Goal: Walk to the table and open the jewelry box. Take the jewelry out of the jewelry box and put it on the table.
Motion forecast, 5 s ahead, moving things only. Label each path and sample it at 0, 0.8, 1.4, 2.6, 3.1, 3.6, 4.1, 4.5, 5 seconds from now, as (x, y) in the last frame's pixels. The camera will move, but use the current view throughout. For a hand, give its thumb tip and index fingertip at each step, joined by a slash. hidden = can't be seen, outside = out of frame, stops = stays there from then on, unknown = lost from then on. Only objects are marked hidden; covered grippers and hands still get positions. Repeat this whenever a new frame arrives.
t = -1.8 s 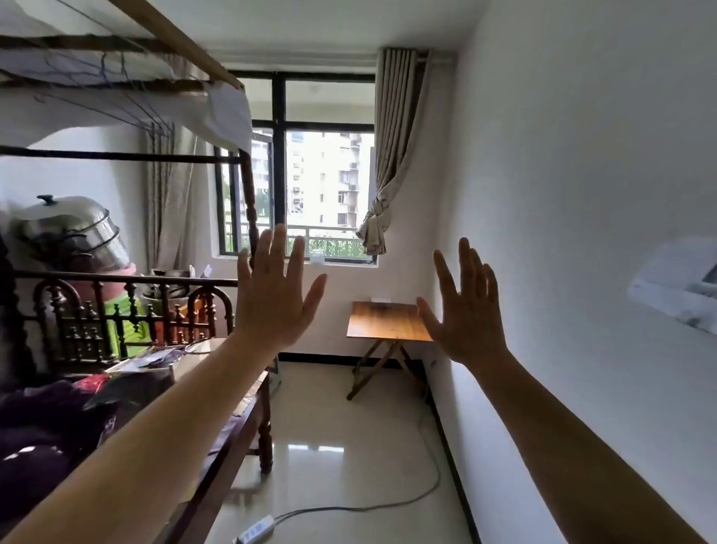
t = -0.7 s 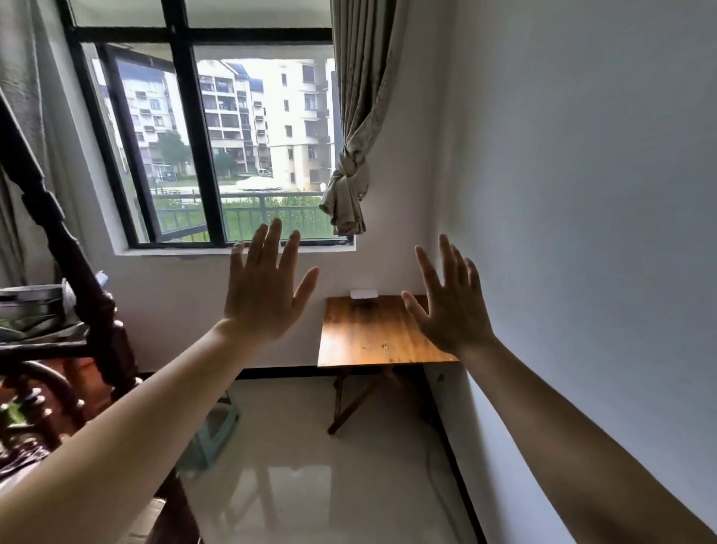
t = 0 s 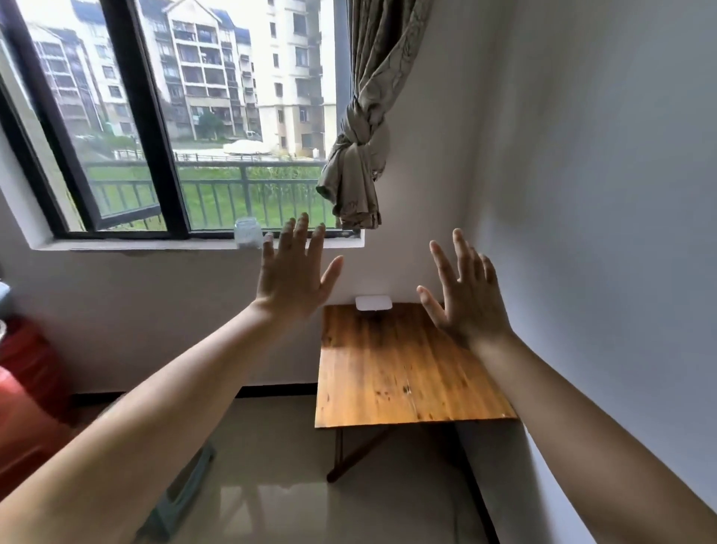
clear jewelry box with white lid: (373, 305) (373, 305) (373, 305) (380, 314) (377, 342) (377, 331) (378, 324) (381, 331) (376, 323)
left hand: (339, 257)/(317, 225) (346, 238)/(338, 228) (358, 264)/(358, 263) (363, 315)/(364, 313) (359, 343)/(361, 341) (359, 328)/(360, 335) (370, 316)/(368, 315) (366, 320)/(367, 322) (363, 332)/(365, 332)
right hand: (422, 287)/(438, 243) (392, 241)/(403, 225) (388, 268)/(402, 260) (386, 320)/(401, 324) (382, 350)/(396, 355) (394, 338)/(399, 342) (401, 318)/(404, 322) (399, 341)/(401, 339) (386, 341)/(394, 344)

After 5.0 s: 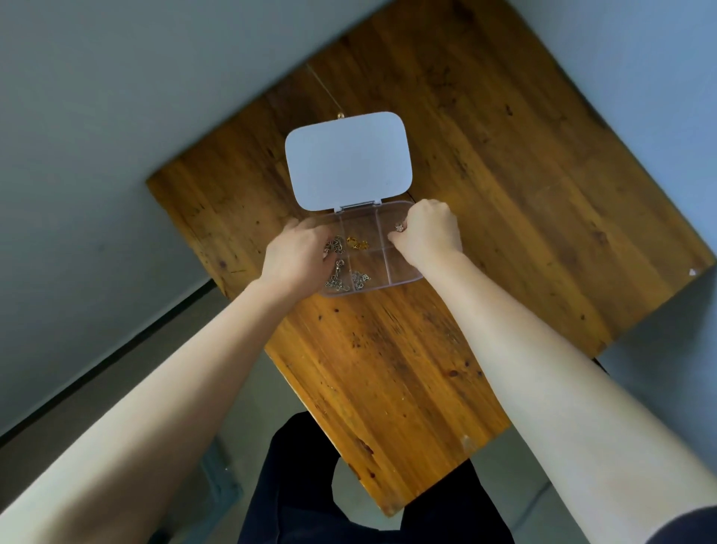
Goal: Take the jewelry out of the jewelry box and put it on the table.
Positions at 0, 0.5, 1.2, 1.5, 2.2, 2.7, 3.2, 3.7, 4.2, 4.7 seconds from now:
silver chain with round charm: (334, 246) (336, 242) (372, 311) (391, 348) (386, 369) stops
thin chain with pale pendant: (400, 228) (414, 250) (437, 286) (448, 304) (441, 348) stops
silver chain with round charm: (337, 279) (337, 279) (337, 279) (337, 279) (337, 279) (340, 284) (341, 287) (337, 291) (336, 290) (367, 318)
small bunched silver chain: (360, 279) (360, 279) (360, 279) (360, 279) (360, 279) hidden hidden hidden (364, 278) (417, 274)
left hand: (330, 246)/(330, 235) (311, 246)/(316, 247) (334, 249)/(343, 254) (391, 333)/(394, 338) (343, 313)/(332, 282) (328, 287)/(329, 250) (335, 285)/(332, 278) (335, 291)/(331, 288) (336, 287)/(329, 286) (353, 300)/(347, 305)
right hand: (395, 226)/(414, 221) (393, 217)/(401, 220) (476, 232)/(460, 240) (475, 310)/(461, 321) (406, 298)/(399, 282) (378, 284)/(354, 252) (364, 277)/(356, 269) (362, 281)/(354, 257) (358, 282)/(361, 275) (418, 279)/(415, 274)

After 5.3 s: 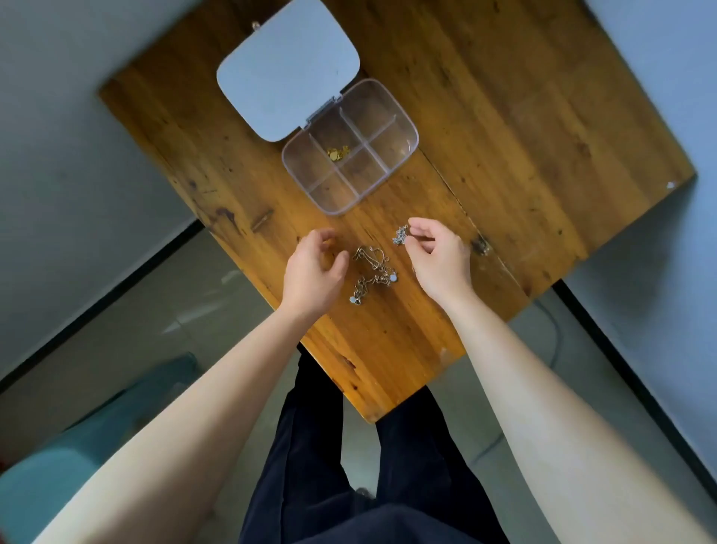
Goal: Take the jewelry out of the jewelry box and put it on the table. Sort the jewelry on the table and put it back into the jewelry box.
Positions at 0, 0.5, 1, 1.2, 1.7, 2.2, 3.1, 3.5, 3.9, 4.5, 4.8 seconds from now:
gold chain with red pendant: (338, 153) (338, 153) (338, 159) (338, 161) (375, 153) (495, 211) (477, 221) stops
thin chain with pale pendant: (420, 267) (420, 267) (420, 267) (420, 267) (420, 267) (420, 267) (420, 267) (422, 272) (450, 200) (351, 125) (336, 141)
left hand: (343, 249)/(335, 231) (295, 161)/(282, 168) (288, 163)/(283, 164) (288, 163)/(283, 164) (304, 165)/(280, 156) (398, 277)/(394, 247) (378, 261)/(368, 236) (396, 242)/(395, 236) (378, 199)/(379, 197) (267, 111)/(271, 110) (280, 146)/(284, 138)
right hand: (409, 236)/(409, 219) (353, 153)/(342, 130) (350, 159)/(338, 148) (349, 158)/(341, 153) (382, 156)/(383, 153) (474, 239)/(477, 222) (414, 276)/(424, 258) (420, 273)/(421, 271) (452, 204)/(451, 203) (357, 121)/(356, 122) (355, 133)/(349, 119)

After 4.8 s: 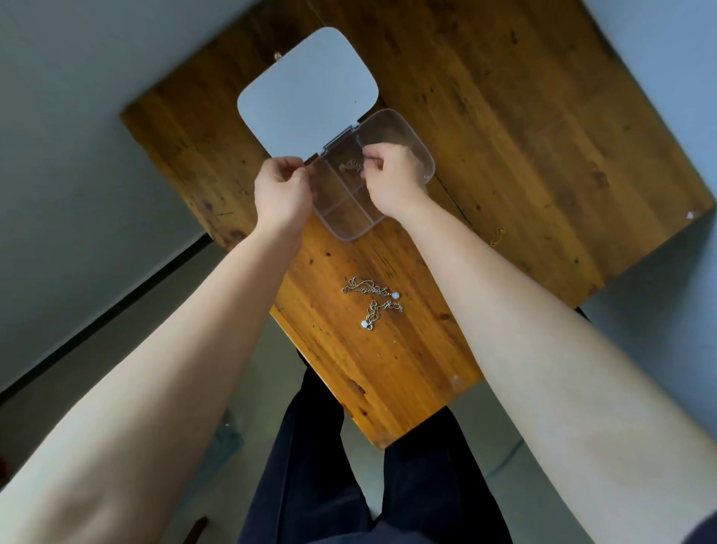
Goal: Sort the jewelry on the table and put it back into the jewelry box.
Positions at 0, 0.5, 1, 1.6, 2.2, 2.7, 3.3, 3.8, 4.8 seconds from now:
silver chain with round charm: (378, 313) (378, 313) (378, 313) (357, 309) (375, 288) (372, 276) (363, 287) (308, 255) (346, 229)
silver chain with round charm: (370, 288) (370, 288) (370, 288) (384, 286) (430, 279) (423, 282) (414, 188) (373, 205) (376, 205)
left hand: (297, 173)/(301, 165) (325, 255)/(333, 249) (377, 337)/(362, 321) (310, 299)/(305, 304) (361, 296)/(355, 300) (381, 295)/(371, 278) (349, 300)/(352, 290) (323, 260)/(332, 250) (334, 184)/(344, 185)
right hand: (371, 161)/(365, 146) (408, 242)/(396, 234) (397, 316)/(400, 300) (410, 280)/(409, 279) (435, 283)/(433, 279) (426, 287)/(428, 277) (429, 182)/(431, 177) (388, 191)/(388, 178) (410, 260)/(414, 231)

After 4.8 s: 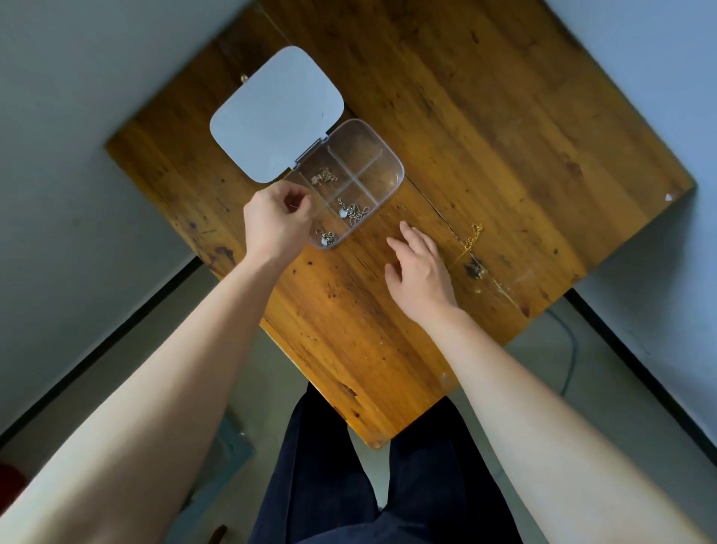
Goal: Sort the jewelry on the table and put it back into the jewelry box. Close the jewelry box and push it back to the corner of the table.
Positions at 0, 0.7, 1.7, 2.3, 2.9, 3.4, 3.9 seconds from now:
clear jewelry box with white lid: (309, 148) (309, 148) (309, 148) (309, 151) (333, 178) (329, 177) (246, 81)
gold chain with red pendant: (469, 242) (477, 246) (537, 217) stops
left hand: (304, 196)/(314, 196) (381, 267)/(390, 250) (387, 257)/(396, 247) (244, 140)/(196, 149) (287, 223)/(289, 208) (290, 217)/(279, 198) (216, 130)/(211, 107)
right hand: (389, 263)/(392, 234) (442, 285)/(445, 273) (550, 206)/(568, 195) (389, 171)/(397, 155) (397, 166)/(393, 160) (379, 175)/(389, 156) (303, 85)/(316, 58)

